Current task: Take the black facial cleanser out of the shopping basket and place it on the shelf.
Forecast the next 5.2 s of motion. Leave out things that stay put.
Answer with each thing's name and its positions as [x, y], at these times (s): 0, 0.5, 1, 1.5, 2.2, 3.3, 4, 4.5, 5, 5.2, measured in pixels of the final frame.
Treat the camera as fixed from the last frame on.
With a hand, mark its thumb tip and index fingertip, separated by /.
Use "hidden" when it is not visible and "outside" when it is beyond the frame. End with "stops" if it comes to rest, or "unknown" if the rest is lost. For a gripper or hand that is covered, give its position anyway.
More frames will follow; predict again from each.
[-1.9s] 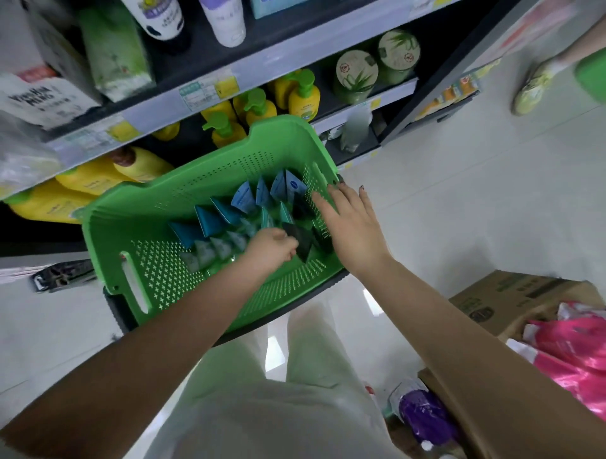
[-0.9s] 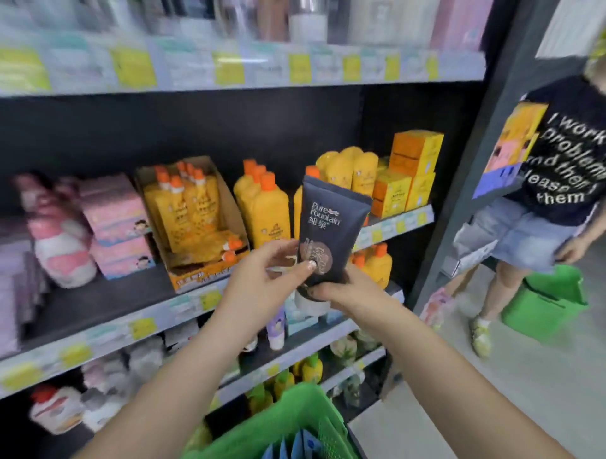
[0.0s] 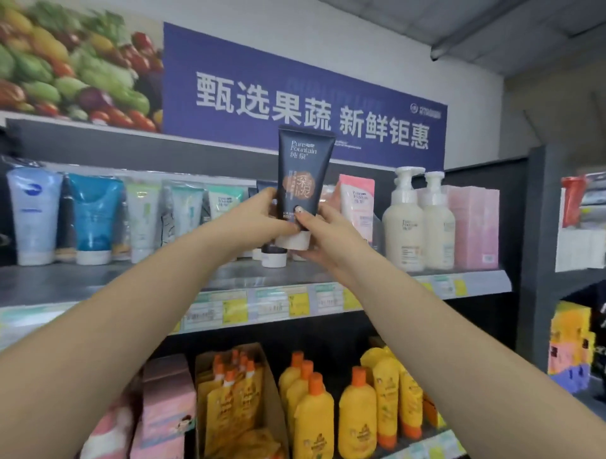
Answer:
black facial cleanser tube: [301, 185] [288, 210] [288, 222] [286, 224] [291, 218] stops
left hand: [308, 231]/[301, 203] [300, 241]/[276, 227] [292, 262]/[270, 235] [286, 263]/[272, 254] [292, 236]/[292, 182] outside outside outside outside outside
right hand: [294, 211]/[291, 206] [283, 231]/[283, 218] [286, 254]/[284, 235] [288, 252]/[292, 238] [296, 237]/[299, 198] outside outside outside outside outside

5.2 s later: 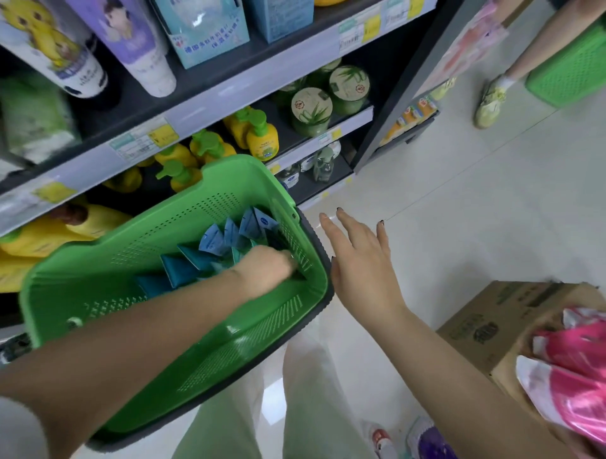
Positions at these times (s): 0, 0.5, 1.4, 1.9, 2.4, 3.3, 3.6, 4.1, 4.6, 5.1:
left hand: [273, 264]/[283, 264] [98, 204]/[112, 171] unknown
right hand: [348, 270]/[328, 218] [312, 237]/[295, 136] unknown

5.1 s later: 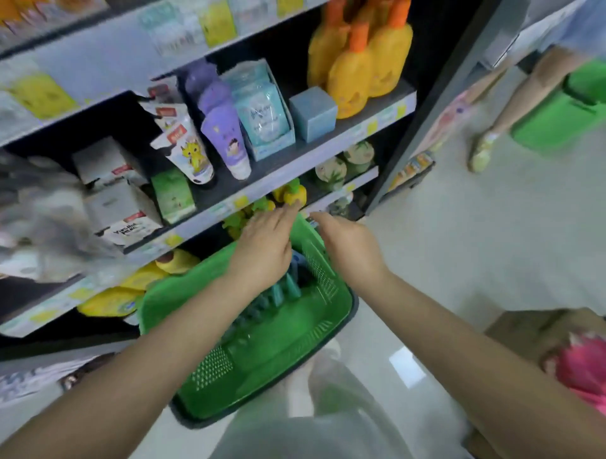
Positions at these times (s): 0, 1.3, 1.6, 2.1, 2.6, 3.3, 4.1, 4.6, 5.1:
black facial cleanser tube: hidden hidden [305, 274] [272, 261] [134, 152] hidden hidden hidden hidden
left hand: [284, 241]/[294, 198] [308, 273]/[310, 280] [301, 276]/[301, 287] [249, 263]/[228, 276] outside unknown
right hand: [332, 254]/[315, 221] [342, 265]/[326, 252] [338, 278]/[322, 259] [292, 282]/[279, 226] [178, 239]/[205, 181] unknown

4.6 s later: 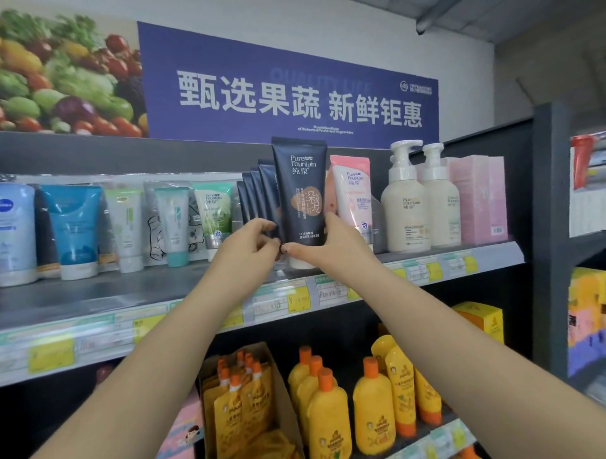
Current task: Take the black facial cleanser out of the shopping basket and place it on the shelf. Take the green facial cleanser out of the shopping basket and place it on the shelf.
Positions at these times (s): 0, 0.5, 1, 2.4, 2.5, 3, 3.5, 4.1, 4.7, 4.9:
black facial cleanser tube: [302, 201] [295, 204] [288, 211] [283, 210] stops
left hand: [275, 236]/[280, 224] [272, 233]/[279, 224] [264, 236]/[272, 228] [370, 421]/[375, 351] outside/[382, 391] outside outside outside outside outside
right hand: [281, 244]/[302, 221] [279, 244]/[302, 221] [273, 250]/[301, 227] [355, 361]/[346, 363] [374, 414]/[360, 408] outside outside outside outside outside

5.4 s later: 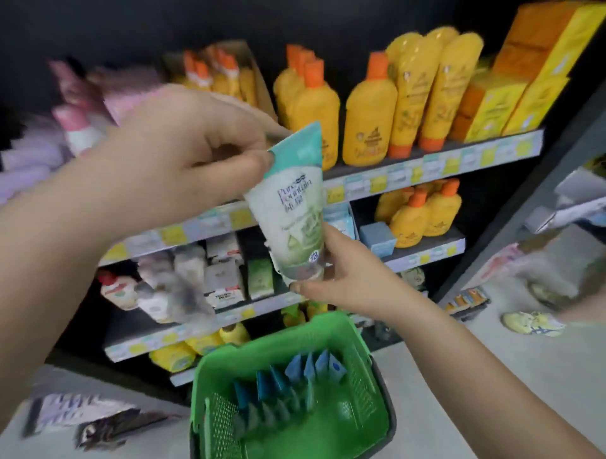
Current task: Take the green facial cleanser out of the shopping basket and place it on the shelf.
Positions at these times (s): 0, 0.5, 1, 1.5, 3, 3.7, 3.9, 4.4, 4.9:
green facial cleanser tube: [294, 208] outside outside outside outside outside outside stops
right hand: [291, 282]/[288, 233] outside outside outside outside outside outside [284, 64]/outside [348, 331]/[332, 278]

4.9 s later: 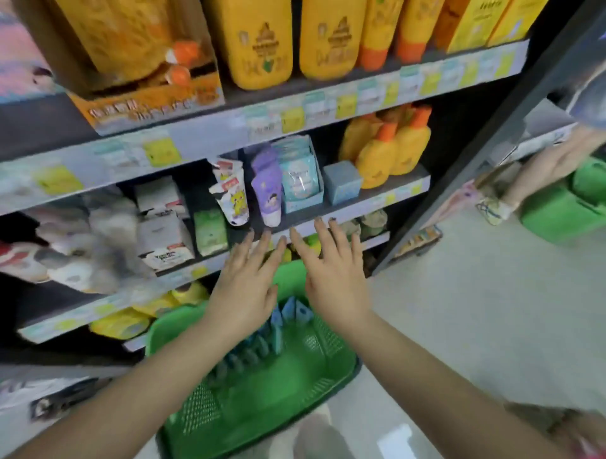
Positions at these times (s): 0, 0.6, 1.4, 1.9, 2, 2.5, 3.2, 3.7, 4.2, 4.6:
green facial cleanser tube: [276, 340] [276, 340] [291, 331] [298, 238] [297, 202] hidden hidden hidden hidden hidden
left hand: [267, 299]/[278, 243] [273, 344]/[267, 352] [284, 336]/[284, 342] [263, 218]/[258, 244] [253, 151]/[241, 191] unknown
right hand: [315, 284]/[295, 229] [334, 333]/[317, 296] [345, 324]/[329, 289] [297, 302]/[296, 241] [290, 271]/[294, 215] outside unknown

